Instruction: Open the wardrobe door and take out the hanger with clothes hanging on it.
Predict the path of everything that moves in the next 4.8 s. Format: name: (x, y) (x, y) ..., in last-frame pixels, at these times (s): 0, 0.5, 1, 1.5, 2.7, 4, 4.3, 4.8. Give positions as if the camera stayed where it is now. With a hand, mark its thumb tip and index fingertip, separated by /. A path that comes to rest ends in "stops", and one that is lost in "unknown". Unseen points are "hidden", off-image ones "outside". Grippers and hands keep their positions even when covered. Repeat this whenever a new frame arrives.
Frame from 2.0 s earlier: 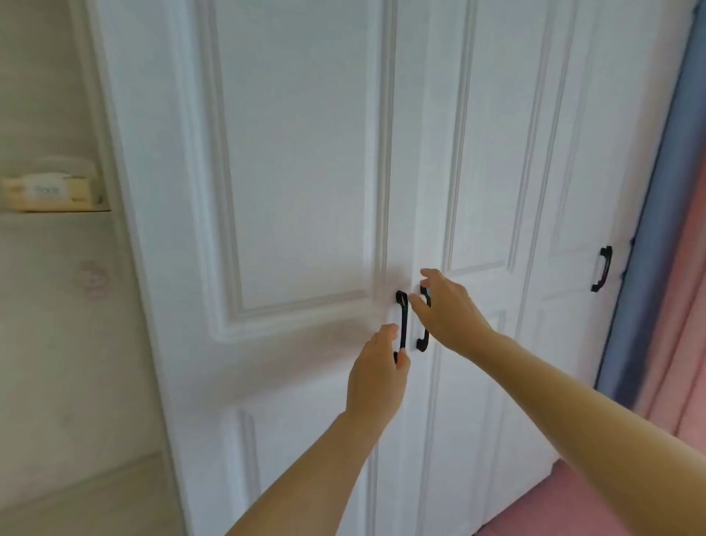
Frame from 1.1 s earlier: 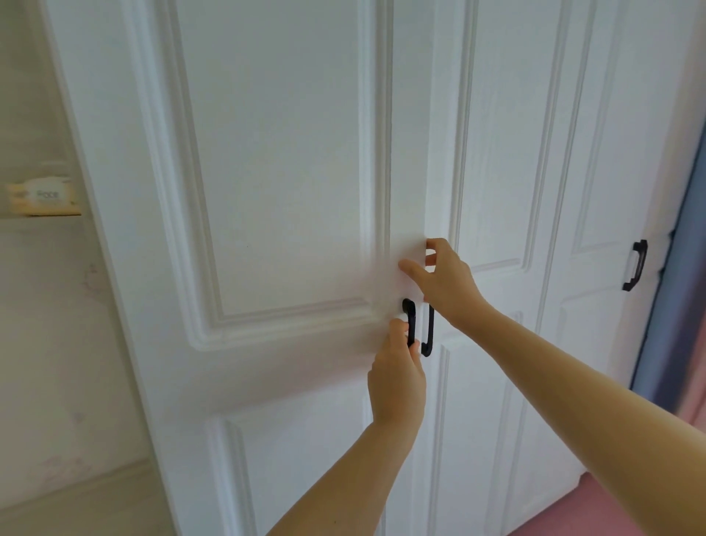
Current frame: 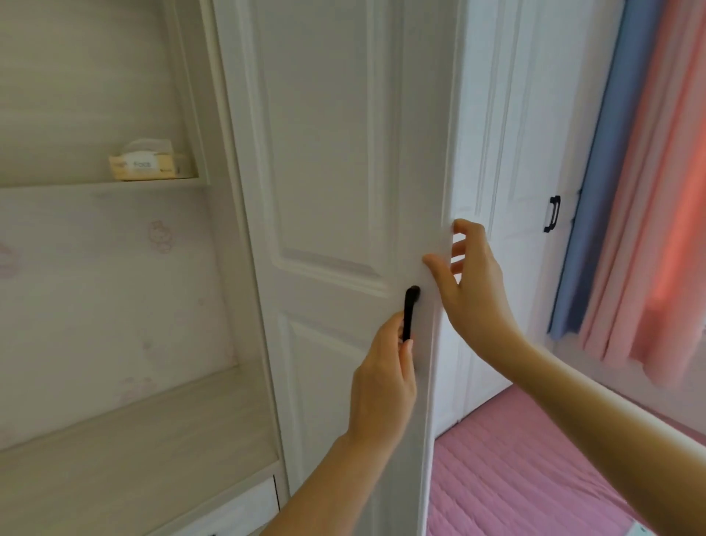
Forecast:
white wardrobe door with black handle: (342, 271) (301, 313) (277, 308) (266, 323) (147, 245) stops
camouflage jacket and white shirt on hangers: hidden hidden (315, 381) (315, 381) (315, 381) (318, 323) (319, 314) (321, 316)
left hand: (415, 341)/(409, 311) (342, 397)/(312, 347) (294, 404)/(270, 365) (297, 415)/(266, 377) (320, 270)/(310, 265) (311, 225)/(319, 227) (313, 223)/(320, 221) (311, 222)/(317, 220)
right hand: (427, 252)/(446, 223) (319, 307)/(332, 249) (267, 321)/(279, 264) (346, 337)/(335, 288) (340, 262)/(342, 250) (331, 238)/(332, 232) (332, 230)/(331, 228) (338, 223)/(335, 224)

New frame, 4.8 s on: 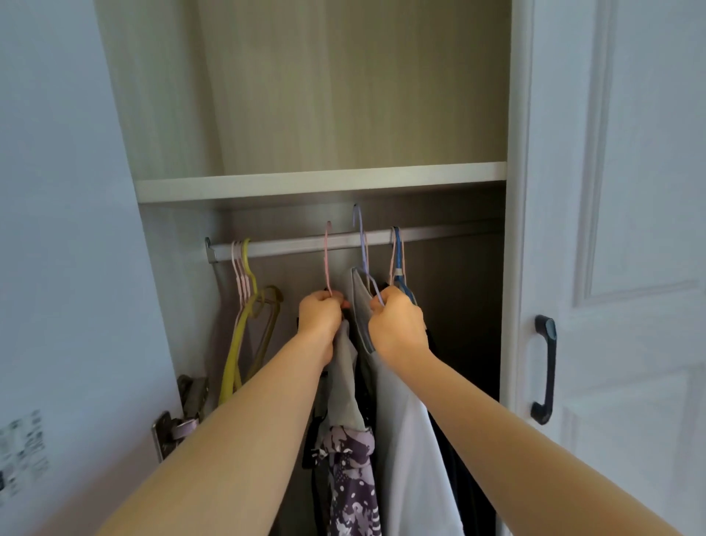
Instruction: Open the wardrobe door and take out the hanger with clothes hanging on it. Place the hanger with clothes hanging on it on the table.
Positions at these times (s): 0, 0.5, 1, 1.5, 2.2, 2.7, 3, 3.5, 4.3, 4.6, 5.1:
camouflage jacket and white shirt on hangers: (373, 431) (400, 484) outside outside hidden hidden hidden hidden hidden hidden hidden
left hand: (337, 297)/(346, 295) (336, 343)/(353, 344) outside/(352, 520) unknown
right hand: (379, 306)/(373, 305) (388, 363)/(379, 364) outside unknown

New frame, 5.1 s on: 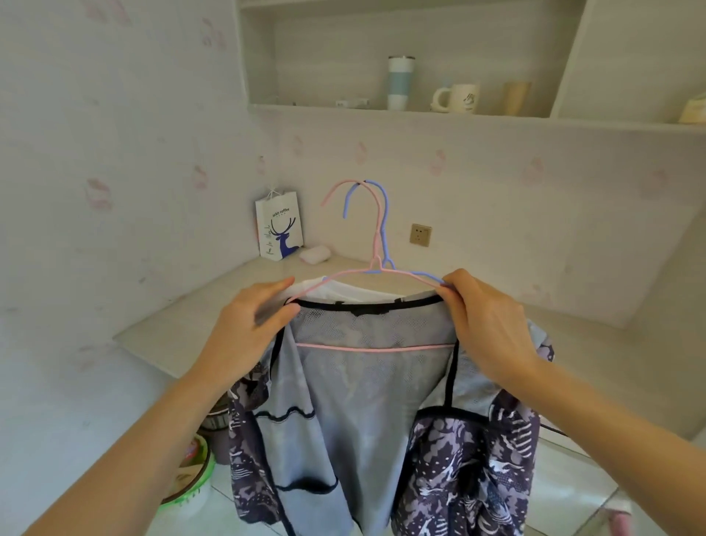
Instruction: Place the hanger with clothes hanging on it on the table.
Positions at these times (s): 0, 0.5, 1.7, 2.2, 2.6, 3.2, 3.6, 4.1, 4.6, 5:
camouflage jacket and white shirt on hangers: (381, 414) (340, 303) (265, 243) (266, 241) (271, 262) (272, 281) (272, 287) (270, 292) (271, 288) (267, 286)
left hand: (296, 306)/(297, 279) (264, 234)/(268, 231) (221, 206)/(224, 207) (230, 211)/(229, 213) (239, 242)/(237, 246) (239, 259)/(236, 261) (240, 269)/(238, 271) (240, 272)/(238, 274) (243, 274)/(241, 271) (256, 285)/(254, 283)
right hand: (442, 286)/(446, 293) (383, 217)/(384, 224) (289, 195)/(294, 202) (286, 204)/(289, 211) (288, 237)/(289, 240) (285, 253)/(283, 255) (287, 261)/(285, 261) (286, 266)/(285, 264) (286, 264)/(286, 261) (290, 278)/(292, 269)

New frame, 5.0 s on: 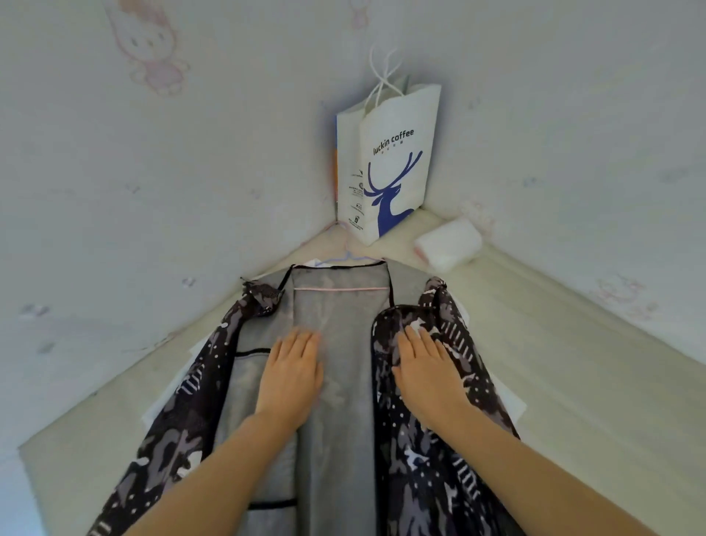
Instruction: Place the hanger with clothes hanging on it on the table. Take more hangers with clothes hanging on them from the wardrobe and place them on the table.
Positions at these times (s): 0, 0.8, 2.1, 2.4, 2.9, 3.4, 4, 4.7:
camouflage jacket and white shirt on hangers: (336, 398) outside hidden hidden hidden hidden hidden hidden
left hand: (314, 364)/(310, 344) outside unknown
right hand: (397, 361)/(402, 325) outside unknown

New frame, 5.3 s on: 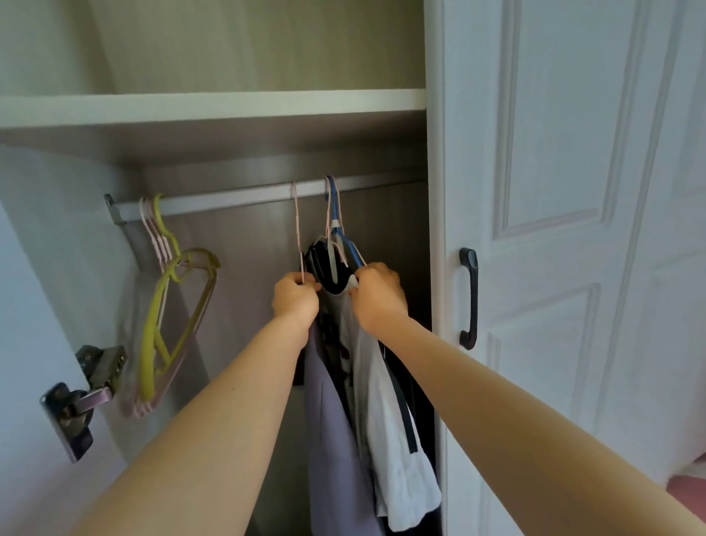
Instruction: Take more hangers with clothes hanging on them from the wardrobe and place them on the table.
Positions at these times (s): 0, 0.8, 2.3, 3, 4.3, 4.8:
gray printed T-shirt and white T-shirt on hangers: (353, 409) (329, 426) hidden hidden hidden hidden
left hand: (312, 284)/(315, 279) (277, 264)/(288, 263) unknown
right hand: (354, 293)/(359, 279) (343, 279)/(347, 268) unknown

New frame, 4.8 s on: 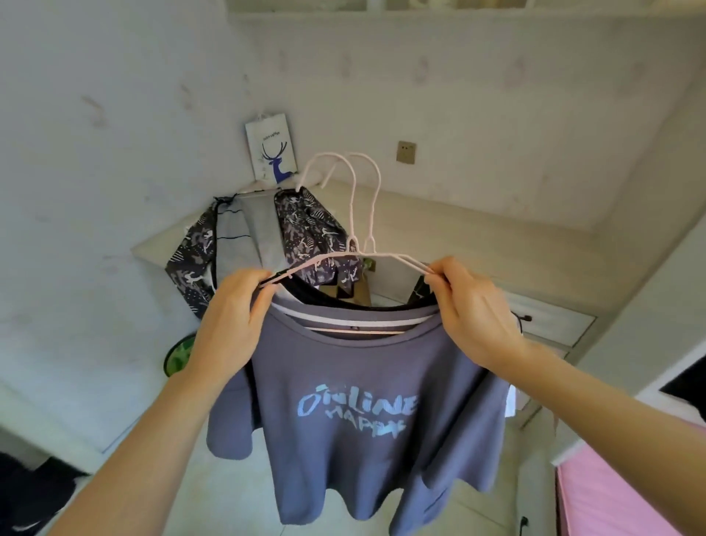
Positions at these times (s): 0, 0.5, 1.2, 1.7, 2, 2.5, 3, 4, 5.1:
gray printed T-shirt and white T-shirt on hangers: (353, 403) (315, 304) (304, 210) (266, 173) (257, 167) (258, 158) (264, 193) (267, 215) (268, 213)
left hand: (274, 285)/(275, 279) (240, 226)/(241, 224) (234, 152)/(232, 154) (209, 116)/(209, 119) (208, 115)/(209, 119) (211, 111)/(211, 113) (228, 171)/(227, 174) (234, 191)/(231, 193) (251, 202)/(247, 198)
right hand: (431, 274)/(430, 282) (364, 205)/(364, 213) (327, 135)/(326, 141) (289, 105)/(290, 111) (279, 105)/(281, 112) (272, 99)/(273, 106) (274, 156)/(276, 160) (282, 182)/(278, 182) (282, 191)/(284, 185)

